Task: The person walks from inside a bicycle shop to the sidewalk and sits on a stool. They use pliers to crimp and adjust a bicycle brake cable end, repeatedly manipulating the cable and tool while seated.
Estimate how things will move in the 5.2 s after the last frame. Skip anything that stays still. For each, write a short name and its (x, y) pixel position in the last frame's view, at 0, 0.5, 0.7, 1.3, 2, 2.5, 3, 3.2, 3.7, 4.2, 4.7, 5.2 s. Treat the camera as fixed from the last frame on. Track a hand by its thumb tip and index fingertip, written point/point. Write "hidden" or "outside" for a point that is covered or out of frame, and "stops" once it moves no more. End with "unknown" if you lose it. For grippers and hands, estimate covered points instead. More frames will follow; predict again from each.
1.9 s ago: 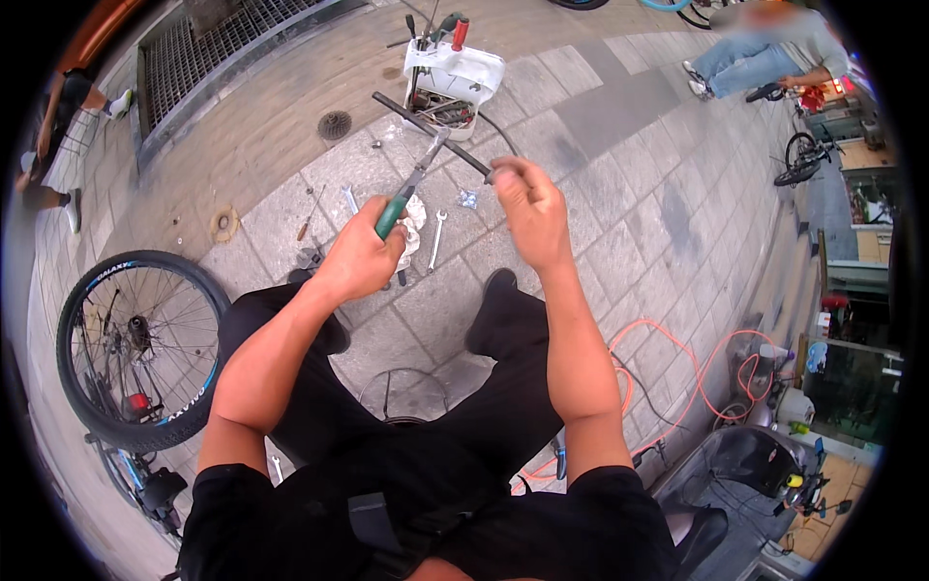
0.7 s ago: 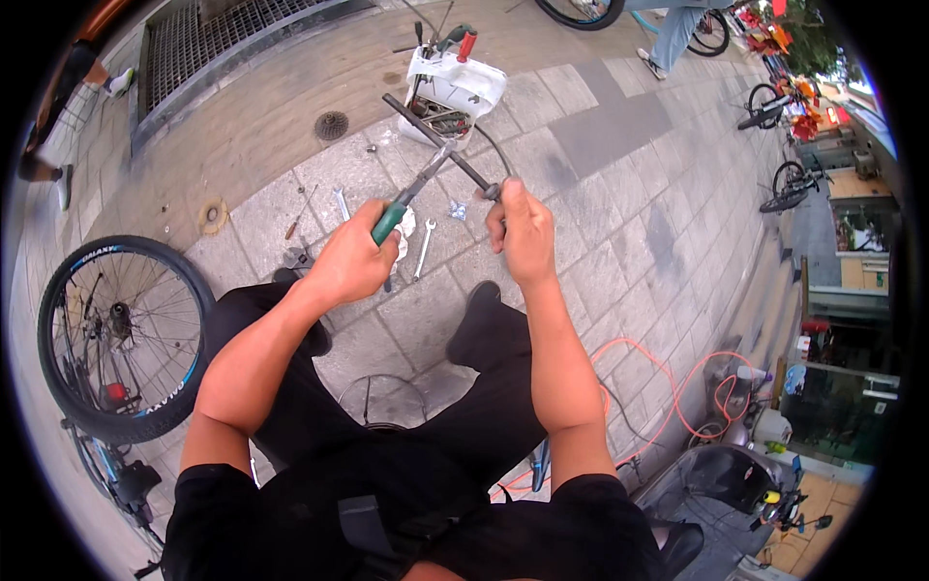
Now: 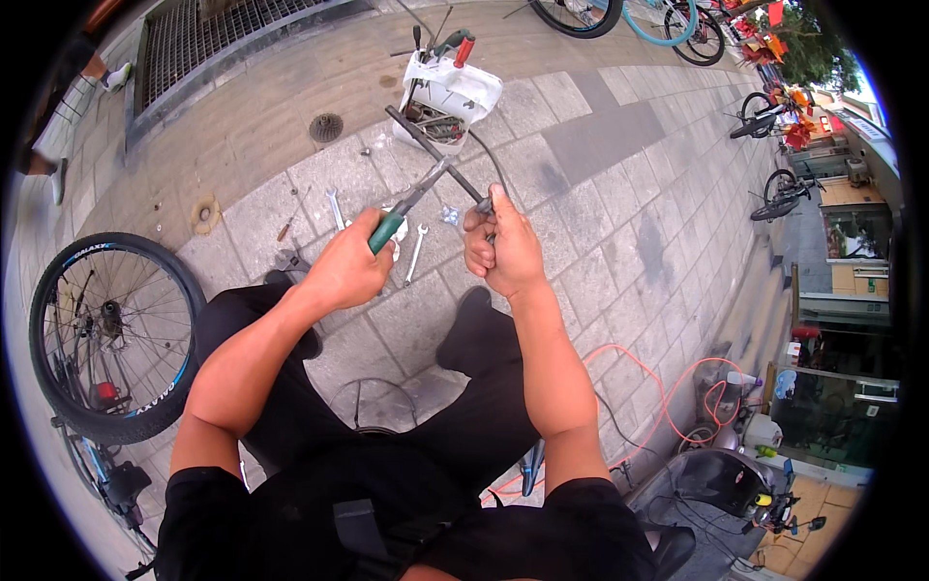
right hand: (498, 190)/(470, 218) (498, 196)/(477, 209) (490, 204)/(481, 200) (494, 199)/(484, 188) (496, 198)/(493, 194) (492, 194)/(494, 200) (497, 191)/(468, 214) (499, 190)/(481, 203) (485, 203)/(488, 195) (483, 203)/(489, 197) (496, 193)/(470, 224) (473, 202)/(457, 223)

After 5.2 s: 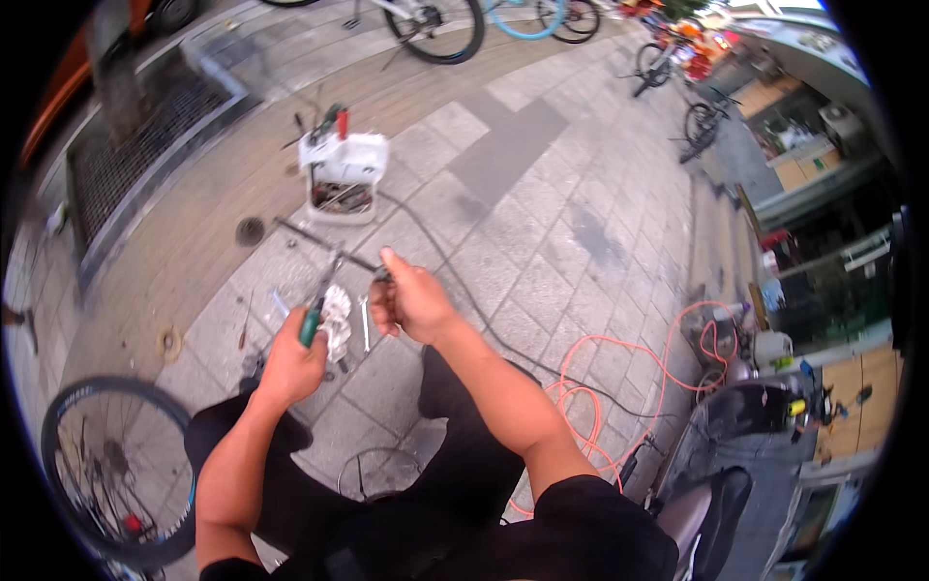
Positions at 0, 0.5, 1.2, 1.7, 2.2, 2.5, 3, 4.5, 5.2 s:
green-handled pliers: (316, 308) (314, 302) (336, 305) (332, 304) (333, 302) (332, 300) (331, 307) (281, 304) (308, 295)
dark metal axle rod with nut: (334, 250) (328, 245) (350, 246) (349, 248) (350, 247) (345, 247) (349, 250) (312, 250) (348, 247)
right hand: (384, 267)/(378, 290) (380, 262)/(376, 282) (396, 269)/(390, 285) (393, 265)/(384, 280) (394, 267)/(385, 280) (391, 268)/(387, 274) (393, 265)/(388, 283) (376, 274)/(378, 297) (406, 273)/(411, 281)

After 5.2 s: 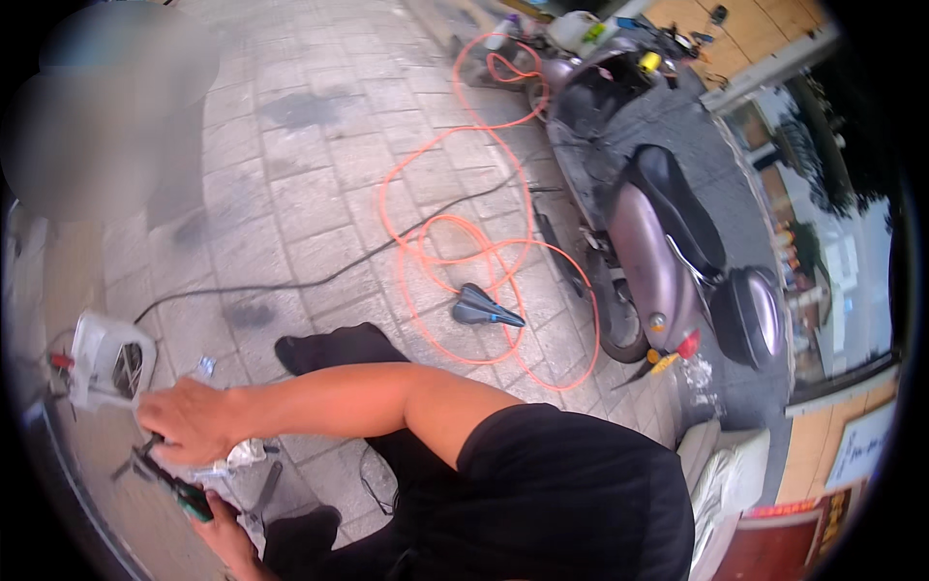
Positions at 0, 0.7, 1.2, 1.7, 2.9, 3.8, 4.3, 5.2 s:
dark metal axle rod with nut: (138, 456) (145, 466) (135, 478) (137, 442) (137, 444) (137, 477) (140, 470) (145, 467)
left hand: (207, 493)/(199, 485) (220, 504)/(210, 498) (212, 511)/(203, 507) (211, 492)/(201, 484) (213, 497)/(198, 492) (211, 516)/(197, 511) stops
right hand: (155, 438)/(167, 426) (149, 440)/(174, 441) (147, 458)/(152, 447) (156, 434)/(145, 410) (143, 420)/(174, 434) (153, 470)/(169, 465) (152, 456)/(176, 463) (146, 447)/(175, 455)

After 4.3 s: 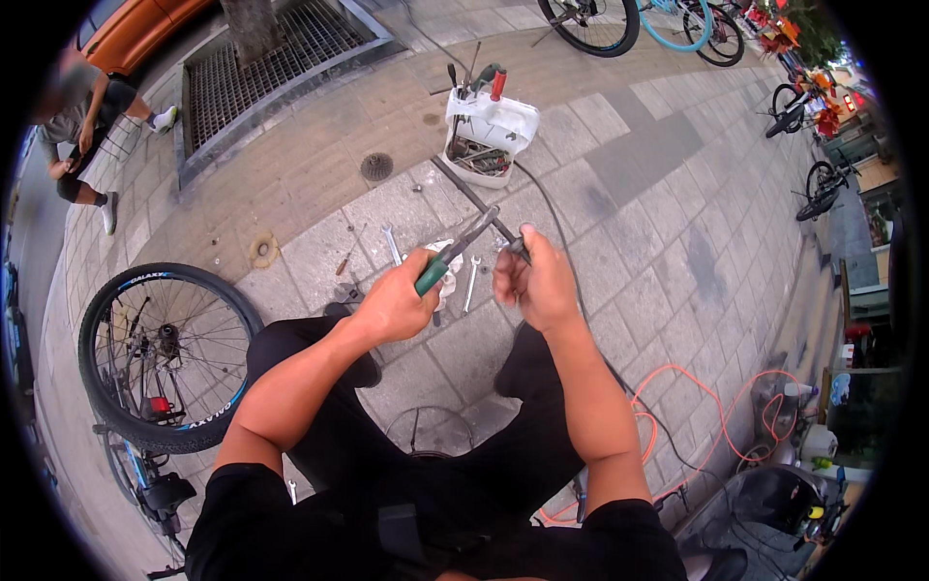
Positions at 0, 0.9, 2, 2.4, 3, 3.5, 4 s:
right hand: (522, 232)/(506, 255) (522, 224)/(506, 252) (530, 223)/(513, 234) (529, 229)/(515, 225) (531, 224)/(522, 221) stops

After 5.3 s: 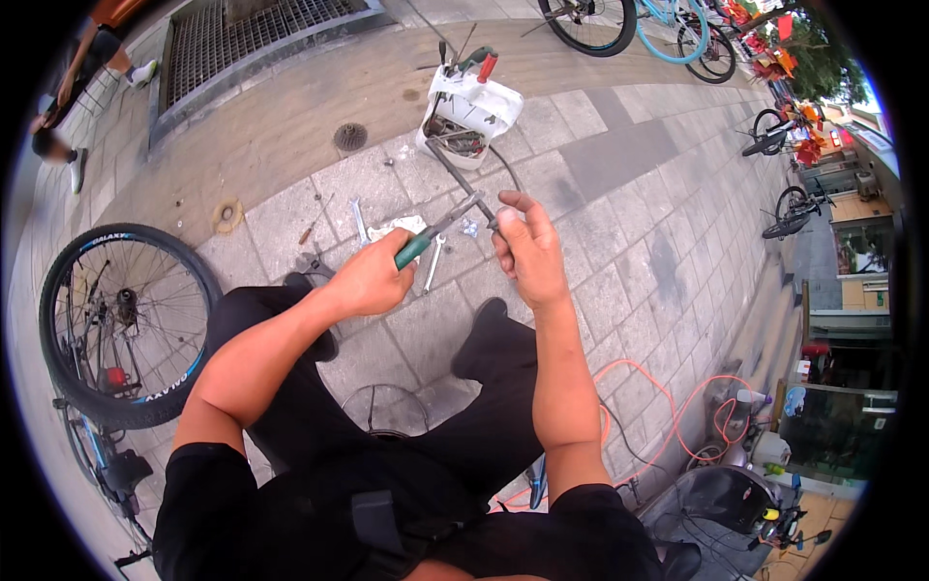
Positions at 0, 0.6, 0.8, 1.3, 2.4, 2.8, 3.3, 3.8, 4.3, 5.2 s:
right hand: (509, 206)/(499, 200) (508, 208)/(497, 205) (509, 209)/(496, 206) (510, 205)/(498, 209) (493, 220)/(497, 222) (489, 222)/(498, 220) (491, 217)/(486, 225) (497, 213)/(488, 221) (487, 216)/(489, 214) (493, 219)/(490, 223)

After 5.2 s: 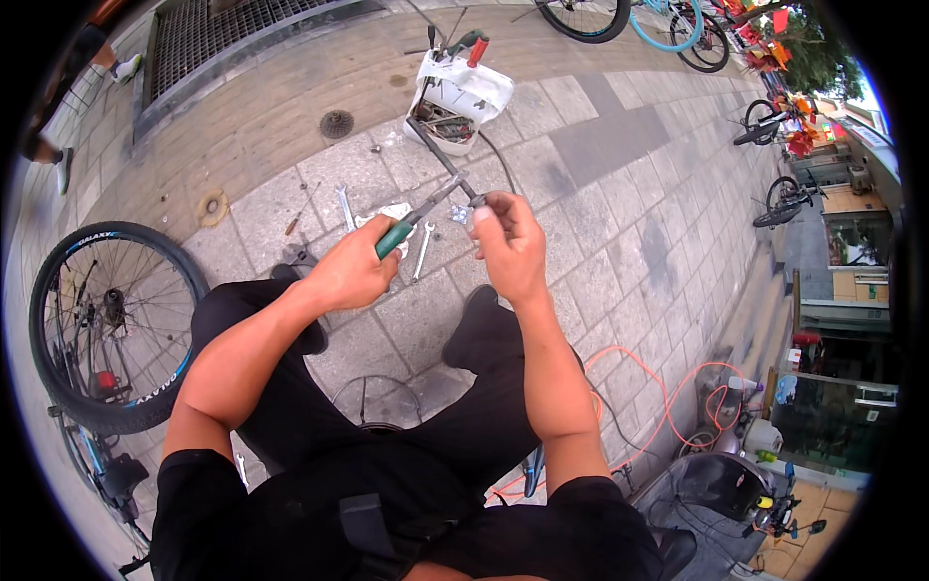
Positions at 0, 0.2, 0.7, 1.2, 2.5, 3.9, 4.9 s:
green-handled pliers: (409, 221) (409, 223) (409, 224) (408, 225) (408, 223) (125, 199) (134, 195)
dark metal axle rod with nut: (449, 166) (450, 169) (450, 171) (450, 174) (449, 169) (94, 122) hidden
stained white rag: (389, 216) (389, 216) (389, 216) (389, 216) (389, 216) (389, 216) (365, 268)
left hand: (397, 256)/(396, 236) (397, 258)/(396, 238) (397, 258)/(395, 240) (396, 258)/(393, 239) (395, 258)/(391, 240) (170, 200)/(172, 185) (160, 208)/(160, 196)
right hand: (485, 208)/(482, 211) (481, 214)/(483, 212) (481, 214)/(473, 212) (482, 211)/(470, 221) (487, 206)/(478, 209) (404, 249)/(410, 253) (378, 292)/(382, 286)

